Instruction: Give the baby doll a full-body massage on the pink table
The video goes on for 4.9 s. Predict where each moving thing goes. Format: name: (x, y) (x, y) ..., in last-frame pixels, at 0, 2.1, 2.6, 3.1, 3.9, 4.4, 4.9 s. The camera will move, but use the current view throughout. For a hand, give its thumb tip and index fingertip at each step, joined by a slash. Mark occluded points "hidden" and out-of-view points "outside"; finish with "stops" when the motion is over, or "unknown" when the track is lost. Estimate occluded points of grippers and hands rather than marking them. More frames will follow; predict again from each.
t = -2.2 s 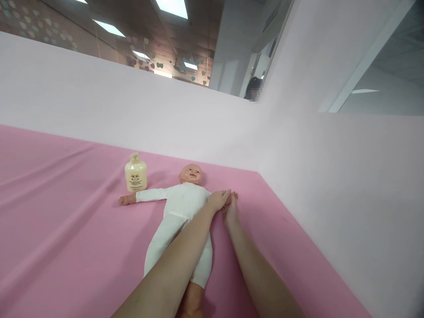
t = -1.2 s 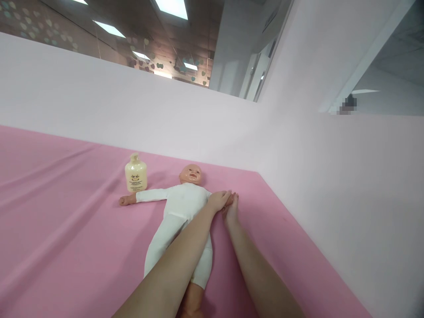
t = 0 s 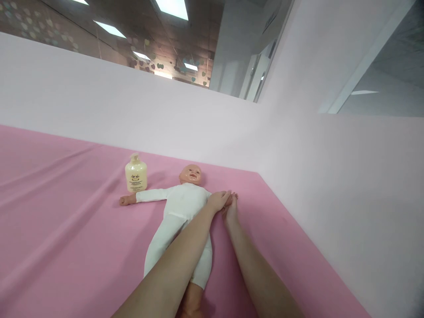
right hand: (233, 194)/(228, 193) (223, 190)/(226, 186) (226, 194)/(237, 191) (227, 197)/(241, 193) (215, 199)/(226, 186) (144, 206)/(139, 191) (150, 200)/(144, 200)

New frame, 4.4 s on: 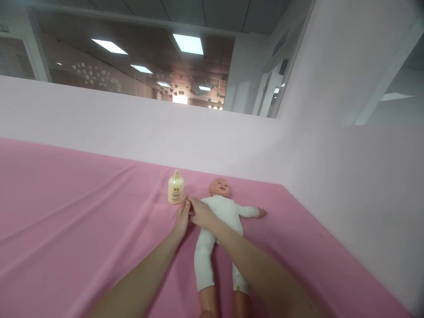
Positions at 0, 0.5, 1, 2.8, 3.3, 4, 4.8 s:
baby doll in white outfit: (221, 221) (222, 223) (222, 224) (222, 223) (221, 226) (225, 230) (224, 222)
left hand: (189, 201)/(190, 196) (198, 207)/(197, 198) (196, 209)/(200, 201) unknown
right hand: (191, 215)/(186, 202) (194, 210)/(190, 209) (194, 211)/(193, 211) (198, 200)/(194, 207) (195, 231)/(190, 226) outside/(207, 305) (222, 305)/(217, 277)

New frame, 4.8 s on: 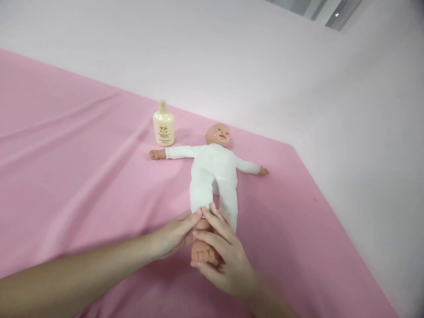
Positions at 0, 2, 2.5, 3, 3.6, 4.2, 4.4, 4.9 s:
left hand: (205, 206)/(222, 221) (201, 200)/(208, 223) (202, 203)/(202, 223) (200, 233)/(208, 247) (202, 212)/(213, 233) (202, 212)/(209, 247) (202, 230)/(207, 245) (206, 229)/(215, 234)
right hand: (194, 259)/(193, 233) (208, 241)/(204, 224) (198, 253)/(196, 227) (213, 249)/(199, 230) (204, 248)/(204, 218) (199, 257)/(197, 227) (205, 259)/(199, 237) (202, 251)/(205, 241)

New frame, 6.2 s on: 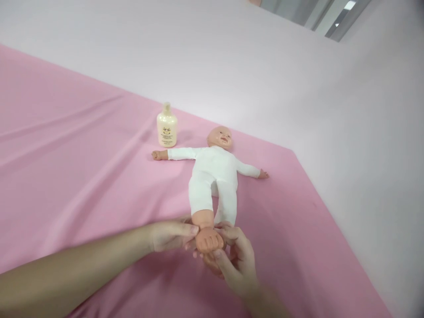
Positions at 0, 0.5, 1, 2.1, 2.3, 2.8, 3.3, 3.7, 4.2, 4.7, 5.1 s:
right hand: (213, 250)/(215, 235) (199, 261)/(201, 237) (194, 262)/(187, 251) (232, 210)/(220, 210) (228, 229)/(208, 241) unknown

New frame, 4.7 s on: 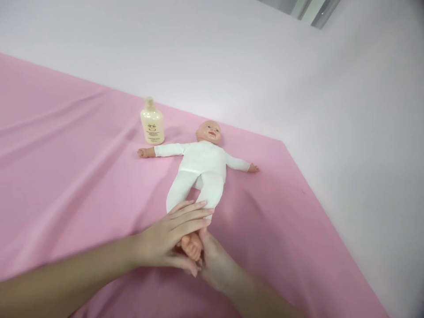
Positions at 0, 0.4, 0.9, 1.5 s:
left hand: (195, 274)/(211, 221) (192, 283)/(207, 241) (185, 254)/(212, 226) (193, 263)/(211, 219)
right hand: (204, 218)/(179, 241) (189, 242)/(177, 235) (196, 224)/(186, 248) (200, 219)/(180, 247)

